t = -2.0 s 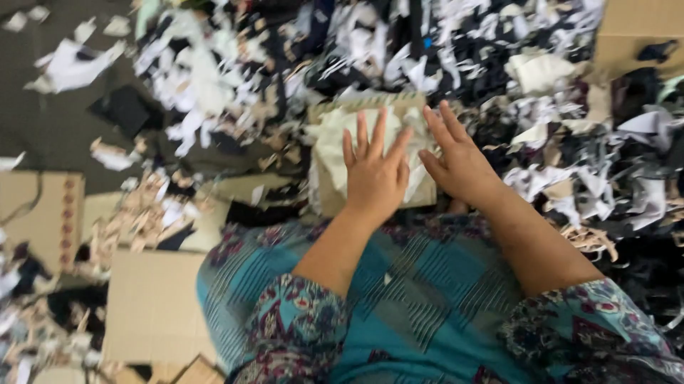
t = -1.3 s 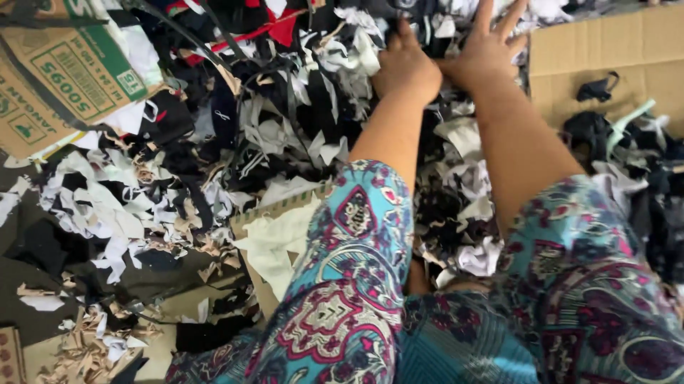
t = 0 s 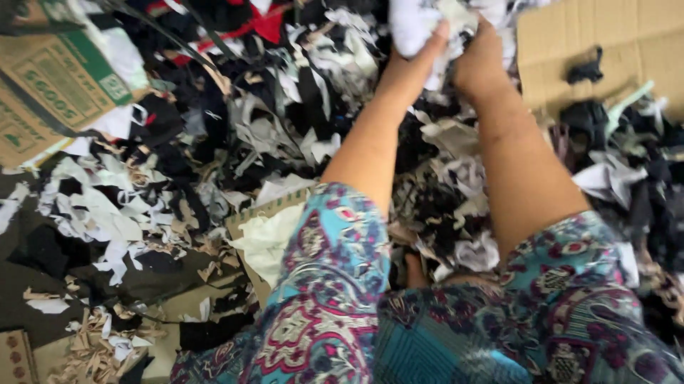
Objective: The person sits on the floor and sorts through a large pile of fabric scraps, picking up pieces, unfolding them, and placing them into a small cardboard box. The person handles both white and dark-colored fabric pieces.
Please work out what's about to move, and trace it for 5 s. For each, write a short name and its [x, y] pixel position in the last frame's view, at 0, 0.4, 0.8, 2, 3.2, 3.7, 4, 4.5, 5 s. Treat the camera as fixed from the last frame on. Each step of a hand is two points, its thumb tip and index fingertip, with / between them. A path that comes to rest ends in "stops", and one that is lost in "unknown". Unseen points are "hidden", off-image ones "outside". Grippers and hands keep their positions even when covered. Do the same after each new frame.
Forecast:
bunch of mixed white and grey fabric scraps: [440, 27] [523, 33] [510, 126] [467, 83] stops
layered white fabric cutout: hidden hidden hidden [426, 162] [256, 193] [232, 202] [170, 208] [222, 190] [224, 193]
thin white fabric piece: hidden hidden hidden hidden hidden [190, 237] [208, 155] [231, 157] [251, 149]
left hand: [445, 28]/[432, 24] [538, 43]/[534, 6] [514, 164]/[471, 124] [400, 176]/[407, 175] [250, 205]/[260, 196] [212, 209]/[222, 204] [141, 234]/[158, 216] [197, 205]/[207, 197] [200, 207]/[209, 199]
right hand: [442, 37]/[452, 15] [527, 35]/[533, 40] [535, 185]/[551, 116] [478, 156]/[466, 146] [262, 210]/[255, 206] [282, 184]/[285, 183] [301, 118]/[307, 122] [321, 120]/[301, 118] [309, 101]/[306, 99]

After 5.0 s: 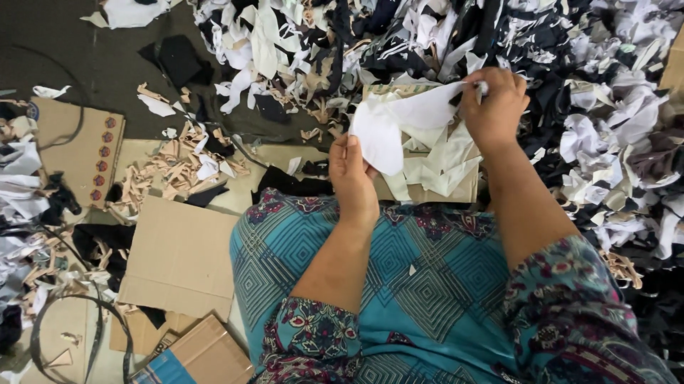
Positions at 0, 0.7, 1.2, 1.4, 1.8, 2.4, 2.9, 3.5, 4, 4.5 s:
layered white fabric cutout: [376, 137] [393, 135] [363, 135] [313, 134] [321, 139] [326, 139] [340, 138] [401, 153] [426, 152] [437, 165]
thin white fabric piece: hidden hidden [419, 133] [439, 106] [389, 114] [396, 114] [407, 113] [415, 117] stops
left hand: [350, 140]/[355, 136] [385, 139]/[391, 136] [338, 138]/[341, 135] [288, 154]/[290, 141] [296, 155]/[299, 144] [302, 154]/[310, 146] [314, 152]/[323, 139] [397, 157]/[399, 151] [423, 164]/[426, 159] [439, 170]/[430, 158]
right hand: [468, 89]/[469, 85] [418, 140]/[416, 132] [444, 135]/[446, 134] [471, 105]/[475, 110] [401, 139]/[393, 118] [424, 87]/[421, 83] [443, 107]/[445, 90] [405, 167]/[407, 162] [430, 173]/[436, 168] [443, 171]/[448, 170]

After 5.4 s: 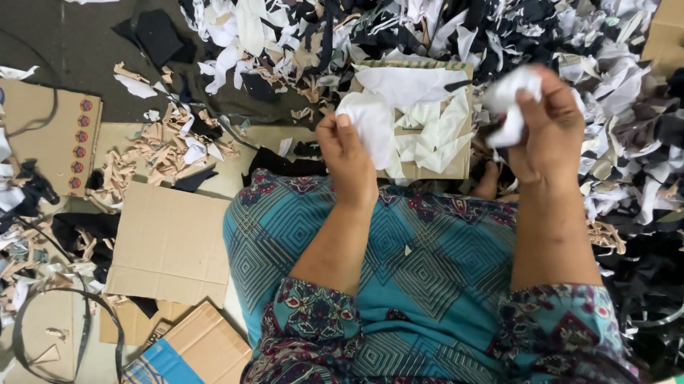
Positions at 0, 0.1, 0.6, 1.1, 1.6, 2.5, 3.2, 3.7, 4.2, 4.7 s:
layered white fabric cutout: [368, 128] [368, 127] [381, 133] [410, 129] [335, 111] [300, 117] [313, 114] [394, 130] [396, 138] [340, 117]
thin white fabric piece: [511, 105] [514, 90] [451, 103] [449, 94] stops
thin white fabric piece: hidden hidden hidden hidden [426, 124] [363, 127] [365, 115] [370, 105] stops
left hand: [341, 122]/[346, 121] [342, 122]/[347, 119] [353, 118]/[358, 114] [403, 120]/[403, 123] [303, 117]/[306, 110] [268, 124]/[276, 120] [285, 123]/[289, 115] [397, 123]/[395, 125] [380, 125]/[381, 129] [310, 116]/[315, 117]
right hand: [523, 94]/[528, 75] [523, 82]/[541, 55] [463, 115]/[471, 93] [408, 133]/[415, 123] [452, 123]/[452, 123] [378, 135]/[376, 130] [386, 80]/[384, 74] [397, 138]/[399, 124] [438, 130]/[441, 129] [429, 154]/[424, 156]

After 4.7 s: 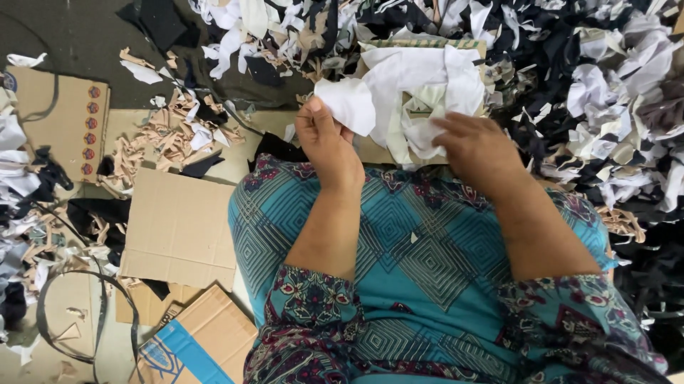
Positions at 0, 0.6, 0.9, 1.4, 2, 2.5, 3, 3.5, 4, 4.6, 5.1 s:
layered white fabric cutout: [347, 105] [416, 130] [425, 127] [428, 132] [380, 113] [403, 123] [426, 125] [393, 110] [355, 105] [446, 125] [467, 114]
thin white fabric piece: [427, 137] [453, 125] [450, 126] [446, 128] [441, 131] hidden hidden hidden hidden hidden hidden
thin white fabric piece: hidden hidden hidden hidden [512, 97] [462, 113] [464, 89] hidden hidden hidden hidden
thin white fabric piece: hidden hidden hidden hidden hidden hidden hidden [449, 120] [403, 101] [380, 88] [380, 88]
left hand: [315, 103]/[321, 104] [395, 109]/[397, 112] [416, 114]/[422, 114] [421, 119]/[422, 118] [351, 107]/[353, 107] [375, 107]/[377, 105] [422, 116]/[423, 116] [367, 107]/[370, 102] [326, 107]/[331, 107] [411, 118]/[415, 116] [460, 139]/[443, 118]
right hand: [441, 142]/[436, 144] [473, 128]/[469, 125] [427, 127]/[434, 119] [442, 126]/[443, 121] [539, 90]/[544, 97] [466, 135]/[468, 131] [433, 124]/[437, 117] [490, 103]/[489, 103] [433, 120]/[436, 111] [456, 102]/[456, 102] [461, 97]/[459, 112]

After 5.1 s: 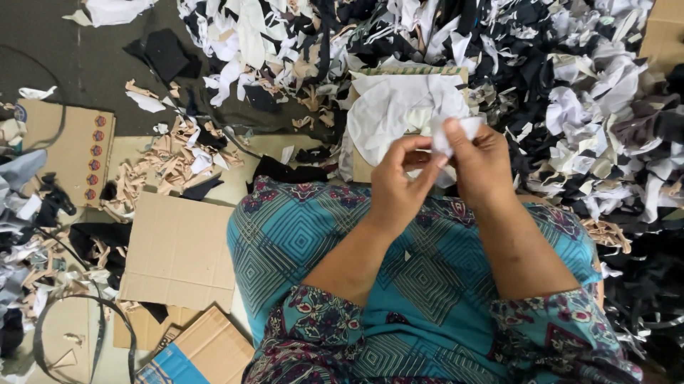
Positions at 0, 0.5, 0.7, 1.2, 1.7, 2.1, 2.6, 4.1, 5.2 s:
layered white fabric cutout: [451, 139] [422, 145] [386, 125] [303, 120] [307, 119] [421, 160] [410, 118] stops
thin white fabric piece: hidden hidden [429, 135] [415, 137] [382, 151] [364, 150] hidden hidden hidden
layered white fabric scrap: hidden hidden hidden hidden hidden hidden hidden outside [343, 90]
left hand: [445, 161]/[429, 143] [411, 138]/[404, 130] [380, 128]/[379, 128] [283, 128]/[279, 121] [285, 124]/[284, 112] [413, 154]/[421, 120] [371, 137]/[377, 104] [537, 149]/[558, 130] [340, 76]/[322, 72]
right hand: [445, 123]/[444, 137] [441, 131]/[446, 135] [465, 118]/[461, 115] [448, 125]/[447, 117] [408, 159]/[415, 149] [424, 146]/[425, 144] [458, 112]/[458, 98] outside [512, 112]/[513, 111]

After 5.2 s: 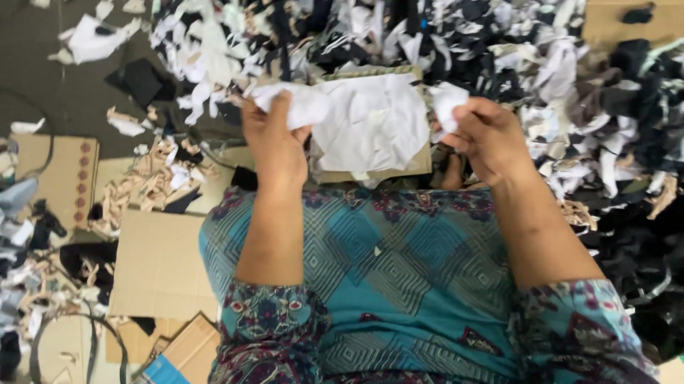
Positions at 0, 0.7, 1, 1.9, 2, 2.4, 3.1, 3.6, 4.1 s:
layered white fabric scrap: [293, 105] [344, 136] [354, 141] [384, 132] [381, 130] [370, 136] [372, 142] [346, 129] [378, 151]
thin white fabric scrap: [449, 105] [407, 132] [407, 131] [407, 110] hidden hidden hidden hidden hidden
thin white fabric scrap: hidden hidden hidden hidden hidden hidden [396, 136] [401, 132] [395, 110]
left hand: [287, 93]/[272, 90] [327, 121]/[330, 111] [336, 127]/[343, 109] [378, 142]/[376, 134] [372, 143]/[372, 134] [365, 136]/[370, 129] [364, 137]/[367, 137] [346, 129]/[349, 130] [373, 134]/[372, 136]
right hand: [458, 110]/[459, 109] [427, 127]/[427, 124] [428, 134]/[426, 126] [387, 138]/[392, 136] [384, 136]/[391, 135] [377, 150]/[378, 138] [405, 133]/[404, 132] [425, 122]/[416, 112] [378, 136]/[378, 131]

